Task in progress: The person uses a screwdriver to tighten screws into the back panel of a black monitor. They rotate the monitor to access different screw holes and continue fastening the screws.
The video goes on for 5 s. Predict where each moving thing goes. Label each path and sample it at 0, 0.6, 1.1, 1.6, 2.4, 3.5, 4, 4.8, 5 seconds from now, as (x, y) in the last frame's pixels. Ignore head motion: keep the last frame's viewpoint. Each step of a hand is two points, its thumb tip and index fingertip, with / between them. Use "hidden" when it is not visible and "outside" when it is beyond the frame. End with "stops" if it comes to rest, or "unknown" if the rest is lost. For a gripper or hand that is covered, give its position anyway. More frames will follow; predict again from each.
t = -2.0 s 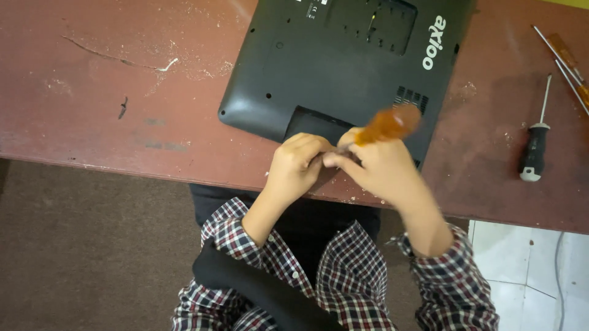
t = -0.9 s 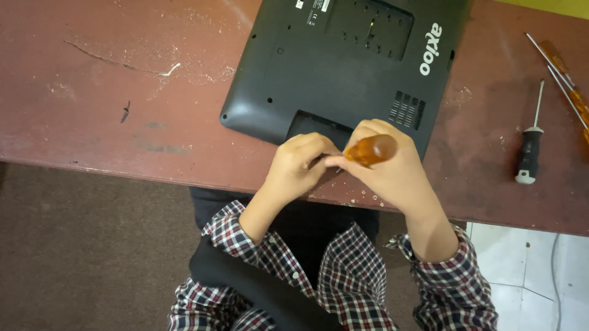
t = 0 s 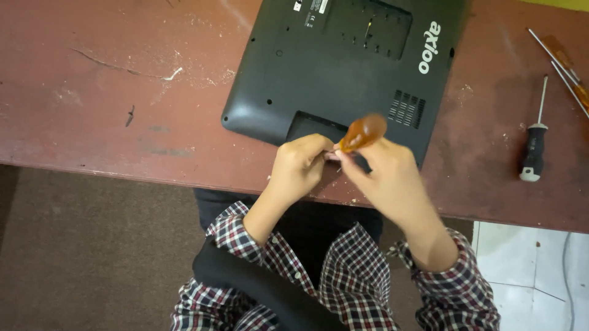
orange-handled screwdriver: (348, 143) (359, 150) (359, 159) (483, 163) (467, 227) (473, 224) (501, 221) (564, 230) (566, 229)
small dark screw: hidden hidden hidden hidden hidden (334, 190) (360, 192) (415, 208) (412, 207)
left hand: (329, 150)/(335, 156) (312, 159)/(339, 158) (114, 127)/(112, 122) (136, 113)/(131, 120) (321, 185)/(323, 187) (332, 187)/(332, 190) (358, 194)/(356, 192) (411, 210)/(414, 200) (409, 209)/(409, 199)
right hand: (342, 155)/(345, 153) (374, 149)/(373, 133) (399, 161)/(394, 118) (575, 205)/(555, 211) (578, 281)/(533, 237) (571, 263)/(528, 226) (549, 236)/(546, 210) (497, 219)/(466, 218) (496, 217)/(467, 218)

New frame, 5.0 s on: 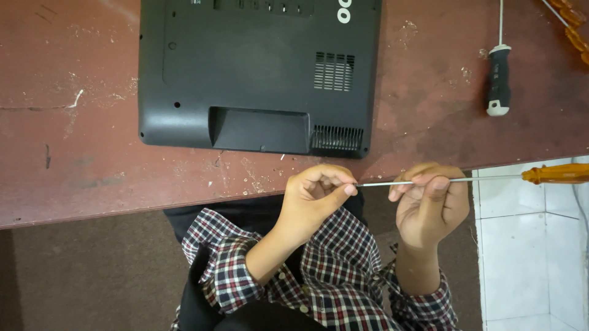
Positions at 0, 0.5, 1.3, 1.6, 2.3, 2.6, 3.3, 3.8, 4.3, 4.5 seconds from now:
orange-handled screwdriver: (525, 176) (519, 187) (530, 170) (497, 149) (463, 179) (472, 175) (461, 136) (411, 172) (432, 144) (436, 157)
left hand: (354, 188)/(352, 176) (352, 187)/(342, 170) (335, 180)/(328, 161) (282, 150)/(281, 141) (288, 143)/(289, 135) (289, 141)/(290, 133) (291, 142)/(292, 133) (354, 161)/(352, 142) (430, 152)/(448, 136) (432, 174)/(454, 136)
right hand: (447, 177)/(419, 183) (439, 180)/(412, 185) (455, 164)/(426, 164) (437, 152)/(408, 154) (407, 163)/(390, 159) (412, 162)/(392, 156) (401, 142)/(389, 145) (373, 150)/(384, 157) (500, 168)/(516, 124) (450, 194)/(489, 155)

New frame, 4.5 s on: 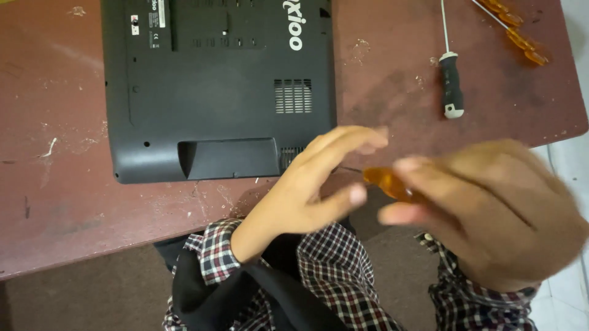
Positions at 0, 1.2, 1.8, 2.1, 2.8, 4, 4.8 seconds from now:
orange-handled screwdriver: (371, 176) (364, 208) (364, 199) (366, 204) (351, 218) (383, 193) (380, 258)
left hand: (367, 193)/(385, 154) (379, 220)/(376, 180) (358, 190)/(378, 171) (369, 206)/(372, 184) (347, 191)/(377, 183) (358, 176)/(383, 176) (329, 168)/(349, 162)
right hand: (387, 208)/(413, 171) (352, 249)/(416, 177) (397, 205)/(371, 185) (353, 238)/(415, 187) (402, 206)/(378, 199) (371, 175)/(424, 202) (379, 204)/(412, 230)

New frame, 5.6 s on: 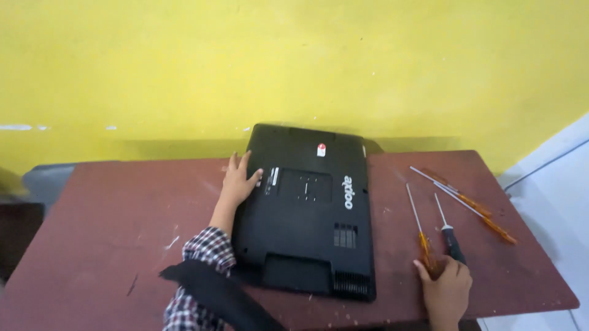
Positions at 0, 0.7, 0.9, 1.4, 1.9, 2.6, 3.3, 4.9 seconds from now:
black Axioo monitor: (304, 195) (267, 225) (261, 221) (276, 223) (294, 242) (296, 274) (291, 222) (297, 215)
left hand: (262, 175)/(251, 155) (223, 249)/(211, 226) (278, 299)/(248, 264) (238, 242)/(222, 219) (273, 216)/(255, 189) (262, 297)/(247, 261) (262, 234)/(247, 206) (131, 219)/(129, 202)
right hand: (417, 264)/(438, 261) (335, 264)/(337, 235) (345, 209)/(331, 187) (314, 218)/(316, 197) (315, 207)/(330, 185) (328, 275)/(338, 243) (317, 219)/(326, 195) (455, 203)/(472, 201)

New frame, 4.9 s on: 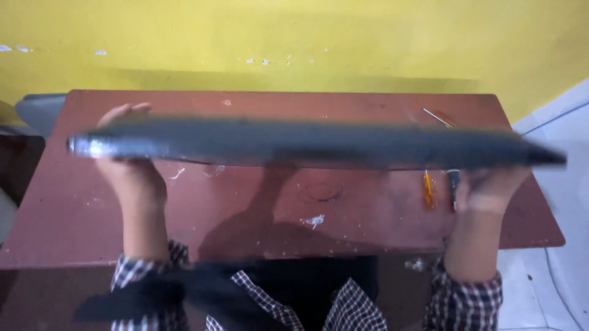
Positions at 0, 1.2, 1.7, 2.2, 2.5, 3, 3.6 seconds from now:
black Axioo monitor: (308, 143) (302, 164) (302, 163) (298, 164) (297, 171) (295, 168) (293, 159)
left hand: (137, 140)/(132, 123) (207, 170)/(196, 176) (201, 192)/(191, 173) (202, 231)/(190, 210) (252, 296)/(249, 293) (270, 254)/(279, 232) (337, 315)/(345, 283)
right hand: (475, 136)/(494, 134) (393, 166)/(390, 174) (399, 181)/(403, 175) (399, 205)/(409, 189) (378, 149)/(388, 133) (274, 215)/(270, 176) (294, 165)/(302, 139)

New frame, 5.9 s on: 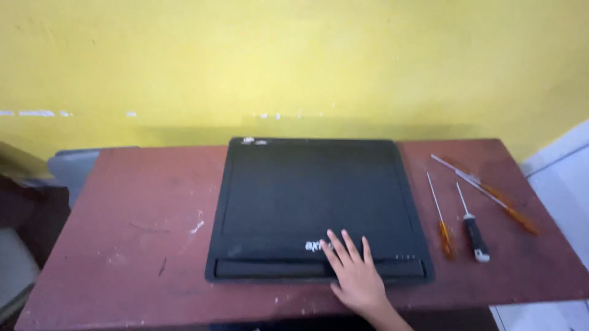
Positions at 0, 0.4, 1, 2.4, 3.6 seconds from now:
black Axioo monitor: (316, 202) (316, 202) (314, 202) (487, 186) (299, 205)
right hand: (334, 284)/(322, 243) (333, 280)/(321, 240) (399, 210)/(408, 204) outside (309, 292)/(298, 250)

